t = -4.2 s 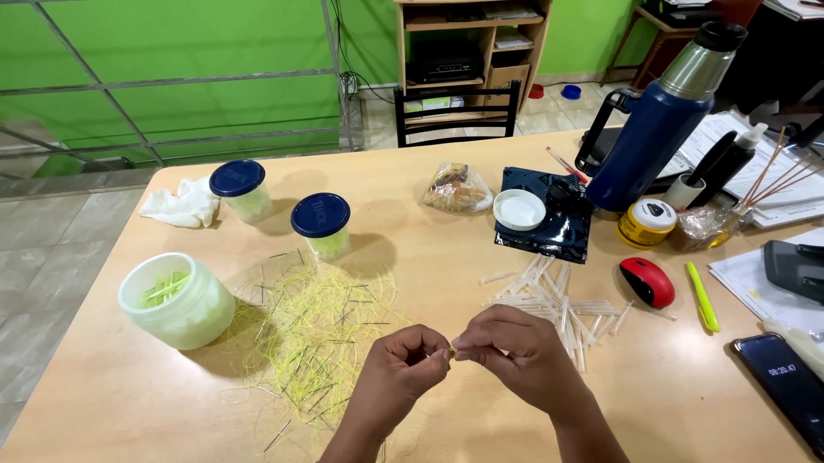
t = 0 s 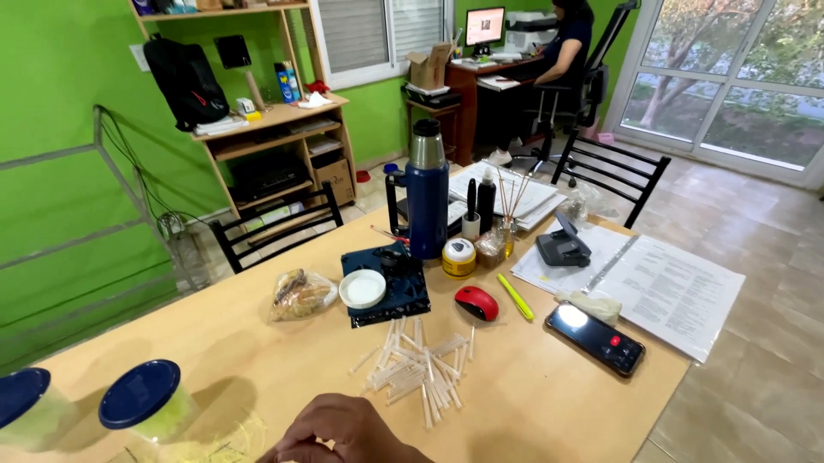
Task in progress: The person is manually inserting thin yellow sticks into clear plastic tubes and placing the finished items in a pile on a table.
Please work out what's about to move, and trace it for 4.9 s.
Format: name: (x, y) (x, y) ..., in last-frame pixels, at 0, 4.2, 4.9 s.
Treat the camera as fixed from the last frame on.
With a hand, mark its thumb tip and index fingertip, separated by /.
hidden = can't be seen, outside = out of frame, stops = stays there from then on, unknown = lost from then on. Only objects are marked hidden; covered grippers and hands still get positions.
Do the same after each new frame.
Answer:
right hand: (284, 447)/(284, 443) (323, 457)/outside outside

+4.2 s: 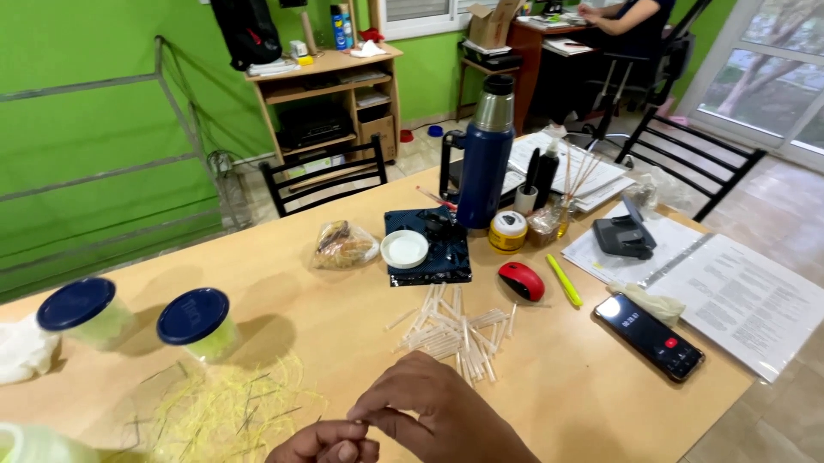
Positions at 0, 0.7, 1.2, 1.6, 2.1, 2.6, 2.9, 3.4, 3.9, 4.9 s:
needle with yellow thread: hidden (340, 419) (342, 401) (316, 394) (349, 417) (358, 419) (328, 408) (319, 414) (324, 398) (360, 421)
left hand: (352, 451)/(363, 431) (336, 419)/(330, 389) (327, 413)/(335, 391) (329, 399)/(322, 375) (360, 436)/(363, 401) (361, 449)/(373, 411) (335, 428)/(336, 390) (324, 432)/(304, 394) (306, 416)/(320, 385) (364, 441)/(373, 409)
right hand: (365, 412)/(357, 417) (358, 422)/(354, 431) (374, 414)/(374, 428) (411, 350)/(401, 320) (367, 394)/(338, 384) (363, 398)/(349, 396) (353, 409)/(343, 411) (350, 431)/(342, 445) (380, 430)/(380, 448) (364, 390)/(353, 392)

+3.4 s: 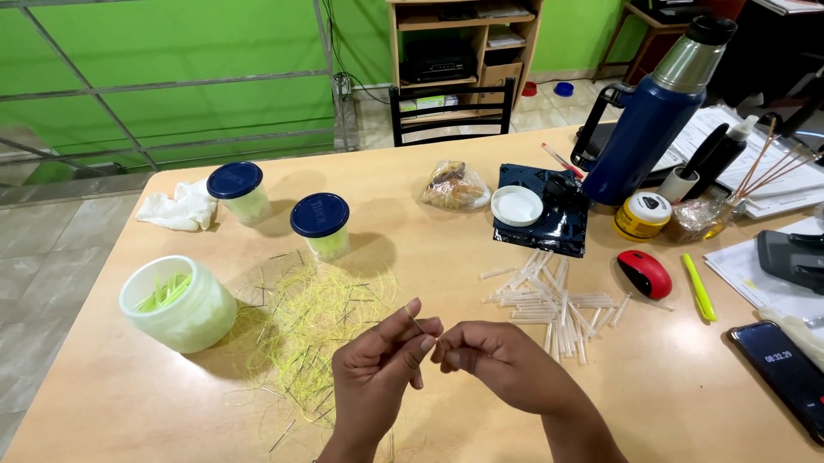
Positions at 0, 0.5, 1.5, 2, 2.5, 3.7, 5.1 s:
needle with yellow thread: (426, 329) (438, 316) (461, 348) (434, 335) (422, 325) (451, 340) (464, 318)
left hand: (429, 345)/(419, 307) (417, 327)/(438, 304) (459, 367)/(470, 342) (440, 354)/(444, 322) (431, 339)/(427, 314) (457, 361)/(466, 333) (447, 335)/(465, 310)
right hand: (450, 353)/(440, 363) (488, 362)/(481, 377) (476, 322)/(464, 320) (457, 333)/(449, 336) (453, 362)/(447, 375) (478, 326)/(463, 318) (504, 352)/(496, 358)

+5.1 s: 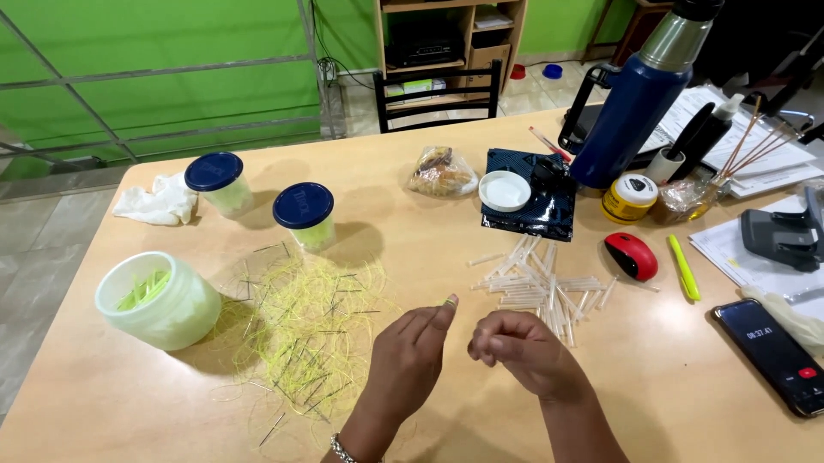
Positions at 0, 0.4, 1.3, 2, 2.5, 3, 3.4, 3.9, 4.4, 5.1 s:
needle with yellow thread: (451, 306) (461, 333) (464, 339) (465, 334) (443, 316) (444, 311) (458, 316) (464, 337) (472, 344) (438, 312)
left hand: (434, 323)/(452, 298) (467, 354)/(473, 327) (472, 355)/(479, 332) (465, 357)/(475, 327) (452, 338)/(459, 321) (437, 328)/(451, 304) (461, 337)/(468, 324) (469, 350)/(477, 333) (469, 359)/(485, 342) (443, 330)/(443, 300)
right hand: (491, 339)/(483, 345) (486, 319)/(466, 300) (488, 312)/(474, 298) (478, 316)/(467, 308) (460, 329)/(451, 325) (460, 342)/(452, 344) (545, 303)/(514, 282) (485, 318)/(468, 297) (483, 316)/(470, 316) (449, 338)/(444, 339)

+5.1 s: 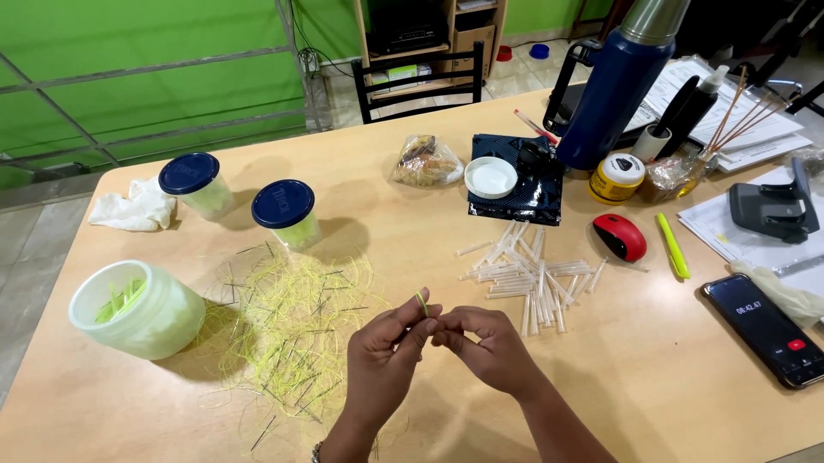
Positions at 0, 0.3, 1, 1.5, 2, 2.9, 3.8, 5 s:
needle with yellow thread: (424, 307) (440, 308) (445, 342) (447, 334) (436, 314) (433, 320) (430, 313) (532, 280)
left hand: (430, 326)/(429, 296) (429, 326)/(449, 311) (444, 354)/(433, 329) (447, 340)/(440, 317) (430, 317)/(426, 303) (428, 321)/(428, 310) (432, 321)/(431, 314) (465, 287)/(465, 287)
right hand: (436, 334)/(431, 335) (446, 324)/(450, 337) (452, 347)/(435, 332) (454, 324)/(448, 327) (449, 319)/(443, 315) (444, 325)/(441, 326) (436, 326)/(432, 310) (532, 280)/(530, 275)

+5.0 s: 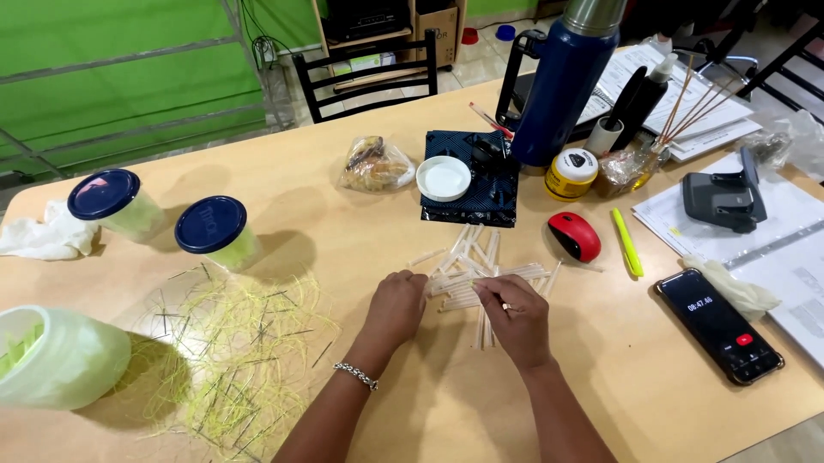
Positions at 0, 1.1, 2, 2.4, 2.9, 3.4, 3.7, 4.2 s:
needle with yellow thread: (479, 288) (464, 287) (349, 354) (345, 362) (340, 371) (345, 364) stops
clear plastic tube: hidden (426, 280) (337, 358) (336, 364) (332, 371) (338, 367) stops
left hand: (419, 293)/(419, 293) (414, 286)/(427, 280) (330, 364)/(343, 346) (340, 372)/(352, 351) (345, 371)/(346, 374) (343, 363)/(350, 359) (327, 366)/(331, 366) (323, 368)/(329, 364)
right hand: (479, 288)/(477, 283) (468, 291)/(466, 286) (365, 351)/(362, 348) (355, 361)/(355, 354) (347, 376)/(343, 374) (351, 366)/(346, 362) (354, 358)/(348, 354) (359, 357)/(357, 351)

